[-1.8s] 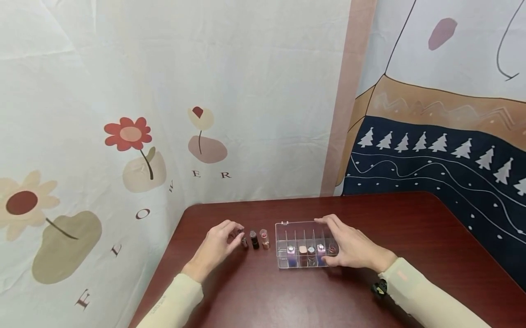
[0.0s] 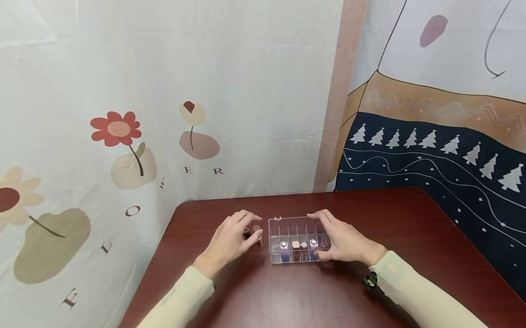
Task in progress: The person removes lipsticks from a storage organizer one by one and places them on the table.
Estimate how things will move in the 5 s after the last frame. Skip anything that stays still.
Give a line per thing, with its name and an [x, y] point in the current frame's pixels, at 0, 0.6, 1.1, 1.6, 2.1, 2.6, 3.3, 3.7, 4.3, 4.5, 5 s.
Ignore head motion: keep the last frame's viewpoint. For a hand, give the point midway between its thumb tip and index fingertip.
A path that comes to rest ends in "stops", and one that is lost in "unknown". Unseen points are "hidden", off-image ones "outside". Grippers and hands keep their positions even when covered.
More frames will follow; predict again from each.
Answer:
pink and blue gradient lipstick: [284, 250] [284, 250] [284, 250] [284, 250] [284, 250] [285, 250] [285, 249] [284, 245] [281, 242] [277, 239] [271, 238]
left hand: [253, 227] [271, 240] [276, 244] [278, 245] [278, 247] [277, 248] [277, 244] [276, 241] [271, 236] [268, 234] [258, 233]

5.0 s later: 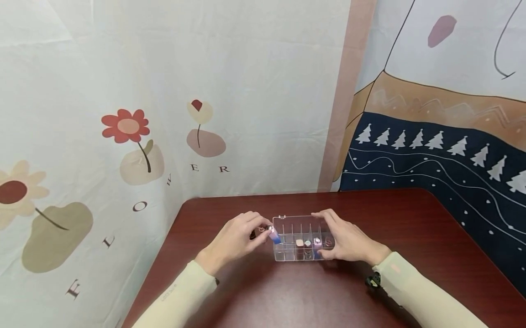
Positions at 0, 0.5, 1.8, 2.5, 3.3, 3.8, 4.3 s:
pink and blue gradient lipstick: [275, 236] [265, 237] [235, 243] [229, 235] stops
left hand: [262, 231] [253, 232] [224, 238] [218, 231] [218, 230] [220, 230] [220, 225]

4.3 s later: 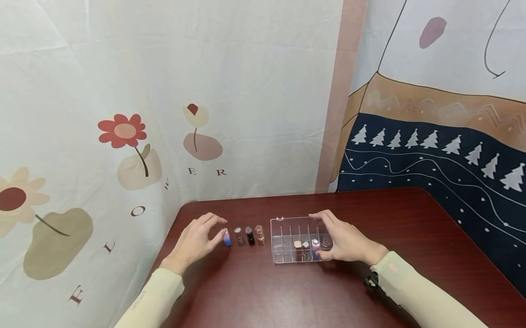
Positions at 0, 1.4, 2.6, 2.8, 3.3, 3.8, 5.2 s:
left hand: [218, 228] [260, 230] [292, 244] [293, 245] [294, 248] [293, 248] [289, 238]

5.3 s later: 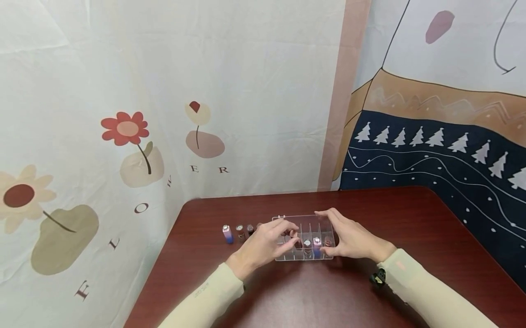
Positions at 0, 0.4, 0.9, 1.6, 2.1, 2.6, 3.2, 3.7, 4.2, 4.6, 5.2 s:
brown lipstick with square gold top: [297, 241] [293, 239] [284, 235] [263, 233] [260, 239] stops
left hand: [289, 236] [286, 234] [276, 231] [254, 228] [252, 234] [254, 239] [255, 242] [255, 241] [257, 239] [265, 236] [289, 239]

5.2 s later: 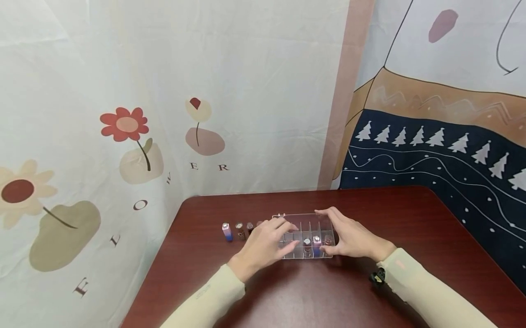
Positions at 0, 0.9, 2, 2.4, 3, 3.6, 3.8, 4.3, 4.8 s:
clear lipstick with silver top: [307, 246] [307, 246] [307, 245] [307, 245] [307, 242] [303, 237] [300, 235] [292, 233] [285, 231]
left hand: [289, 237] [303, 244] [303, 244] [303, 244] [303, 238] [298, 233] [294, 231] [286, 229] [278, 226]

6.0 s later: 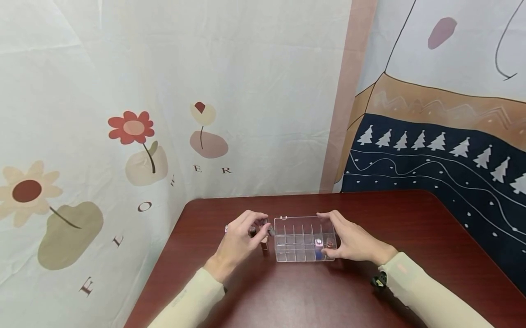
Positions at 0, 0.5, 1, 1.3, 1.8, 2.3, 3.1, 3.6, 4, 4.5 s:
clear lipstick with silver top: [269, 230] [259, 229] [249, 229] [248, 232] [249, 237] [250, 245] [251, 247] [252, 247] [252, 248] hidden
left hand: [260, 223] [250, 221] [241, 222] [239, 225] [242, 231] [244, 238] [245, 242] [246, 239] [245, 234] [257, 231]

